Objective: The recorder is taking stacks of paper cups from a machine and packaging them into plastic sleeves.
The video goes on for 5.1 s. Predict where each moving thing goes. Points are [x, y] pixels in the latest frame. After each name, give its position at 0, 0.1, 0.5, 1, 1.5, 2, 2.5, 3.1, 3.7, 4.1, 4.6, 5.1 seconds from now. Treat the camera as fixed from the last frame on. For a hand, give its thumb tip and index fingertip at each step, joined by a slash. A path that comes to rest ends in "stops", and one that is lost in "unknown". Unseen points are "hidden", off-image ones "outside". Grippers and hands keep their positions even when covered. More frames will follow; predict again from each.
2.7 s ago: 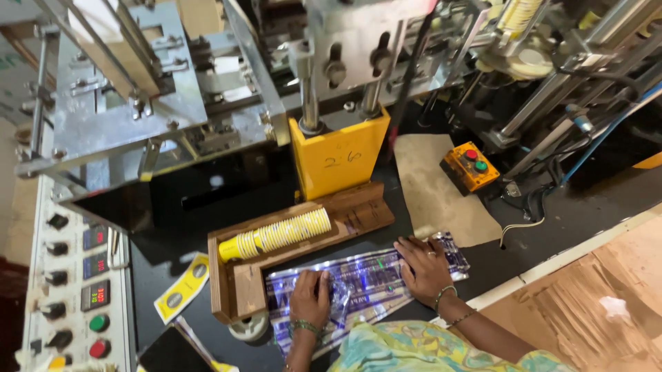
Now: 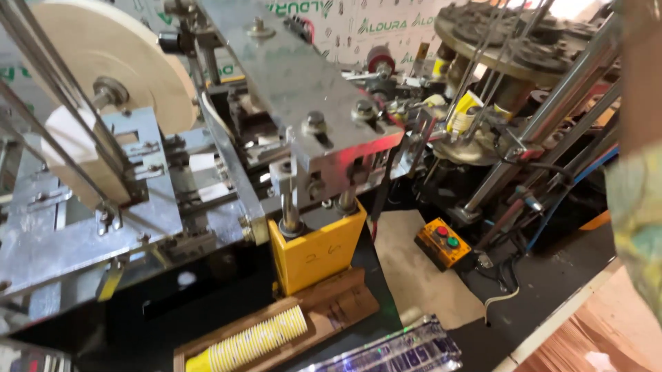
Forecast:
long stack of yellow paper cups: [248, 343] [248, 343] [248, 343] [248, 343] [256, 347] [264, 343] [261, 338] [279, 356] [366, 371] outside outside outside
short stack of yellow paper cups: hidden [530, 40] [364, 300] [336, 307] [325, 313] [328, 312] hidden hidden hidden hidden hidden hidden
clear plastic sleeve with purple print: [374, 354] [374, 354] [374, 354] [374, 354] [374, 354] [374, 354] [374, 354] outside outside outside outside outside

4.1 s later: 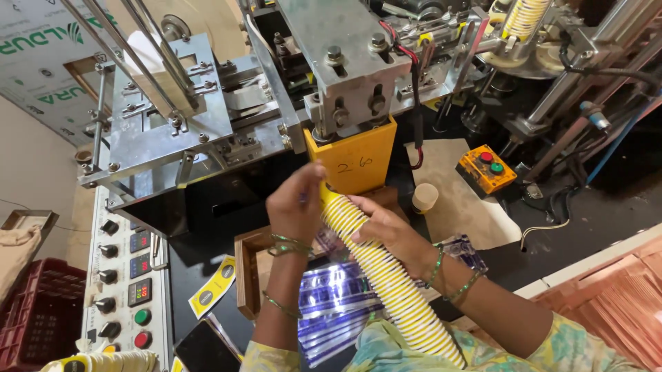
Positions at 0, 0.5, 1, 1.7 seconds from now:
long stack of yellow paper cups: [388, 274] [395, 272] [396, 270] [394, 292]
clear plastic sleeve with purple print: [326, 236] [332, 185] [343, 194] [387, 287]
left hand: [316, 172]/[314, 164] [355, 208]/[356, 198] [363, 230]/[361, 219] [407, 321]/[404, 320]
right hand: [356, 235]/[340, 202] [378, 196]/[359, 197] [378, 202]/[368, 197] [459, 324]/[448, 312]

